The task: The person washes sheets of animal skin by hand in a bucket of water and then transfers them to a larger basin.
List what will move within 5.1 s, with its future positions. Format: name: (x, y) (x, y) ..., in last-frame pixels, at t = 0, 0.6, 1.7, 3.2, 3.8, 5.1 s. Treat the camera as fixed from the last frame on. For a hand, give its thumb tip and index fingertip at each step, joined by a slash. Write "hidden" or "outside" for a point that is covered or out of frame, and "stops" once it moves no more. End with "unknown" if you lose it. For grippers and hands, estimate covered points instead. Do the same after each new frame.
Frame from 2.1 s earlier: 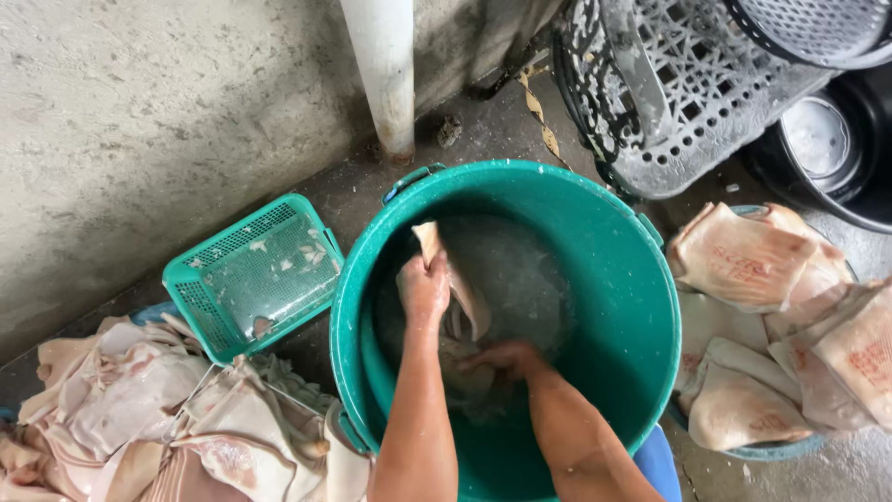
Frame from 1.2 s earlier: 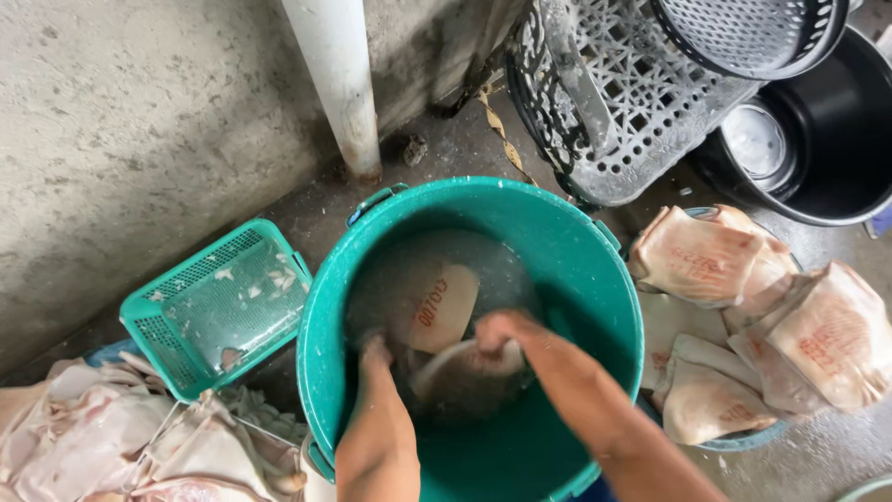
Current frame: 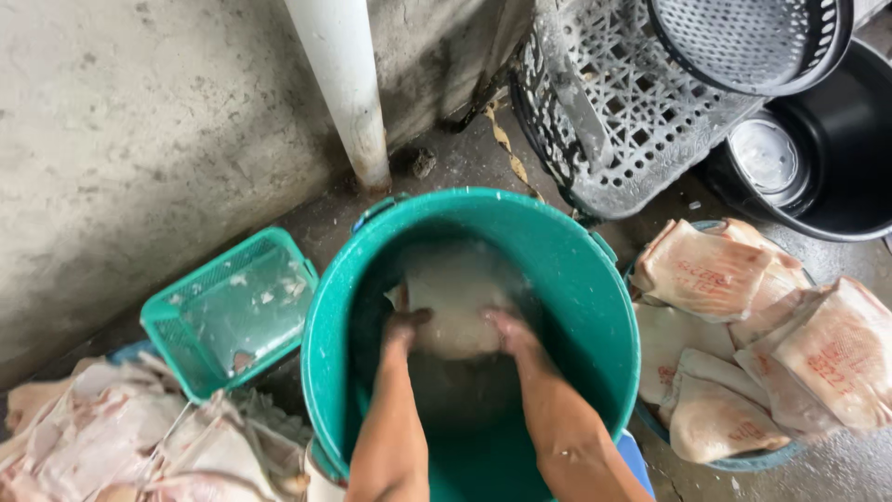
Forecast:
folded stamped animal skin sheets: (454, 304) (496, 350) (465, 385) (465, 381) (464, 379) (484, 374)
left hand: (432, 306)/(417, 294) (447, 448)/(437, 415) (418, 462)/(395, 446) (420, 454)/(395, 448) (420, 455)/(395, 446) (451, 450)/(428, 435)
right hand: (490, 309)/(482, 302) (549, 414)/(557, 367) (541, 448)/(557, 413) (543, 444)/(558, 413) (542, 444)/(557, 411) (574, 436)/(583, 410)

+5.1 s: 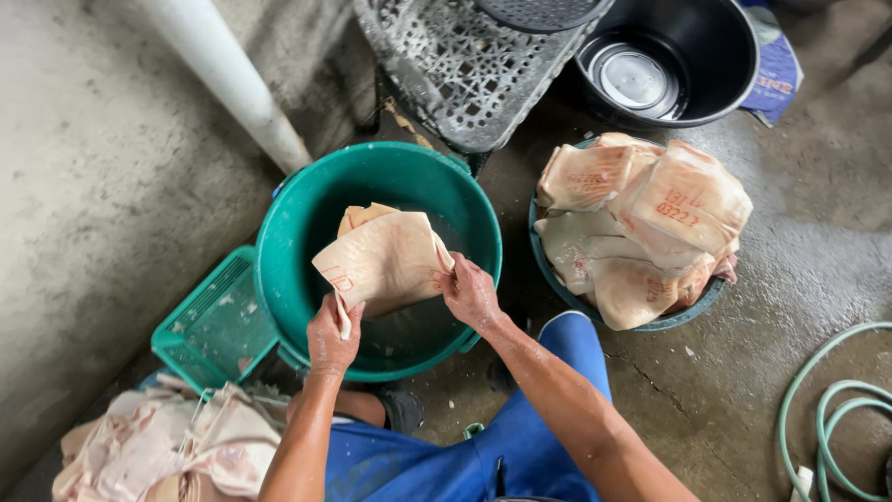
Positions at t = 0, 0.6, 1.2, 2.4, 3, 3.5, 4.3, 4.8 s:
folded stamped animal skin sheets: (383, 259) (614, 200) (661, 208) (644, 228) stops
left hand: (363, 301)/(346, 297) (589, 192)/(583, 174) (635, 215)/(619, 172) (408, 311)/(395, 306) (401, 311)/(394, 315) (397, 317)/(390, 320) (396, 306)/(388, 305) (405, 306)/(400, 302)
right hand: (442, 273)/(444, 256) (642, 235)/(657, 224) (687, 230)/(701, 220) (402, 304)/(408, 310) (400, 310)/(414, 307) (405, 301)/(406, 297) (380, 316)/(386, 314) (402, 314)/(410, 312)

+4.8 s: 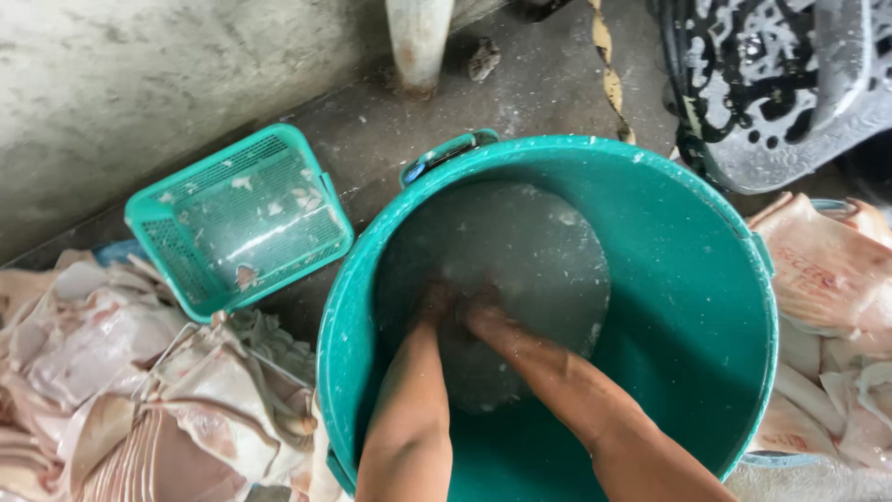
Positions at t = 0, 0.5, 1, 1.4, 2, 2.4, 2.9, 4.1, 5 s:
bunch of stamped skin sheets and scraps: hidden hidden (554, 292) (526, 282) (509, 288) (518, 279) (511, 266) (492, 287) (513, 343)
left hand: (462, 286)/(455, 272) (451, 268)/(445, 260) (436, 291)/(435, 288) (461, 300)/(456, 294) (467, 307)/(463, 302) (491, 309)/(486, 306) (497, 314)/(486, 313) (465, 316)/(451, 316) (498, 332)/(476, 321)
right hand: (456, 298)/(464, 294) (487, 267)/(496, 264) (463, 300)/(471, 289) (470, 321)/(470, 312) (475, 312)/(473, 314) (492, 300)/(489, 301) (494, 295)/(491, 297) (493, 291)/(483, 293) (548, 347)/(536, 327)

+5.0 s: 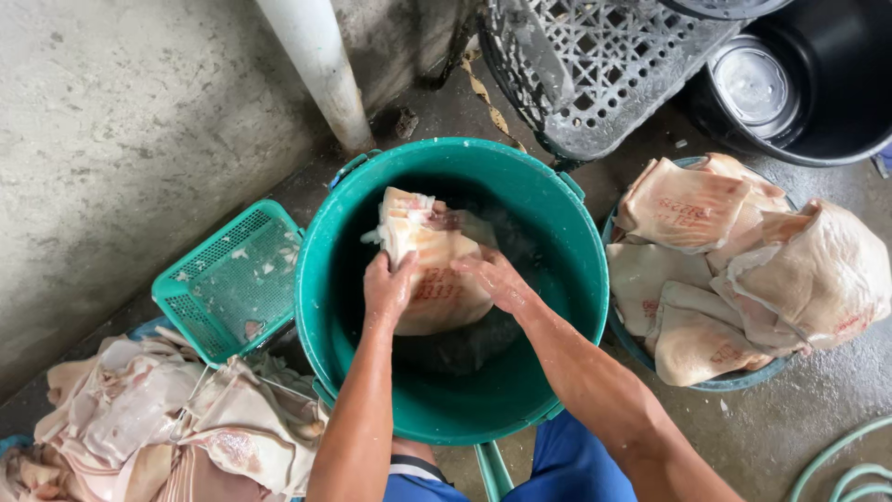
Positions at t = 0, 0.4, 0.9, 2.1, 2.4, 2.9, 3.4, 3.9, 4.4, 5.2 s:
bunch of stamped skin sheets and scraps: (435, 268) (427, 283) (434, 290) (438, 284) (439, 287) (450, 298) (452, 294) (436, 260) (427, 264) (428, 253)
left hand: (414, 254)/(403, 256) (430, 265)/(415, 267) (429, 259)/(413, 262) (437, 254)/(421, 253) (432, 251)/(423, 251) (411, 298)/(411, 310) (427, 295)/(412, 301) (403, 266)/(395, 285) (394, 257)/(373, 266) (403, 247)/(408, 263)
right hand: (462, 268)/(455, 261) (458, 265)/(447, 262) (456, 283)/(453, 266) (455, 277)/(452, 271) (455, 286)/(454, 281) (455, 259)/(455, 262) (465, 260)/(463, 264) (458, 238)/(455, 243) (453, 235)/(444, 240) (449, 210)/(421, 212)

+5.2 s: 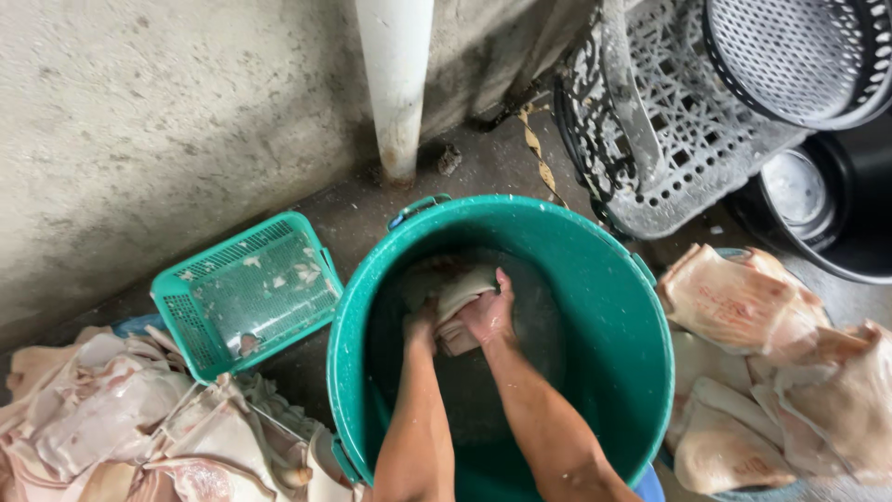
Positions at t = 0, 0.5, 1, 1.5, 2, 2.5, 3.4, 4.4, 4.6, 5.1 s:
bunch of stamped skin sheets and scraps: (460, 307) (451, 314) hidden hidden hidden hidden (439, 361) (425, 362) (418, 371) (425, 384)
left hand: (432, 294)/(432, 309) (440, 309)/(433, 316) (443, 338)/(433, 338) (440, 337)/(434, 332) (442, 331)/(440, 332) (421, 322)/(421, 324) (426, 318)/(425, 322) (434, 327)/(393, 309) (419, 338)/(402, 322) (419, 348)/(417, 347)
right hand: (496, 271)/(463, 266) (449, 293)/(452, 288) (458, 310)/(464, 307) (458, 306)/(466, 303) (465, 309)/(473, 305) (468, 312)/(477, 308) (452, 323)/(458, 321) (448, 332)/(449, 327) (420, 333)/(430, 321) (418, 339)/(426, 332)

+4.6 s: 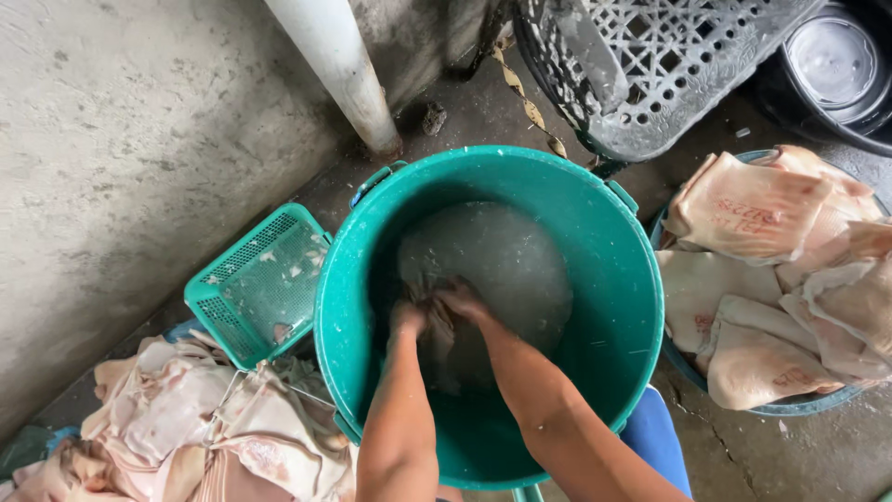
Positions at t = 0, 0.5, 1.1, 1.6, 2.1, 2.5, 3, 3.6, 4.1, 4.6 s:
small animal skin sheet: hidden hidden hidden hidden hidden (482, 306) (429, 268) (433, 234) (440, 227) (439, 227)
left hand: (430, 296)/(413, 285) (436, 306)/(434, 306) (444, 304)/(438, 300) (451, 302)/(444, 293) (458, 285)/(441, 273) (469, 261)/(454, 268) (446, 288)/(453, 285) (428, 260)/(429, 260) stops
right hand: (429, 291)/(439, 279) (433, 298)/(441, 290) (447, 292)/(451, 288) (467, 290)/(471, 287) (498, 329)/(500, 324) (488, 292)/(482, 285) (478, 274)/(474, 252) (472, 270)/(468, 256) (434, 283)/(431, 275) (441, 288)/(444, 285)

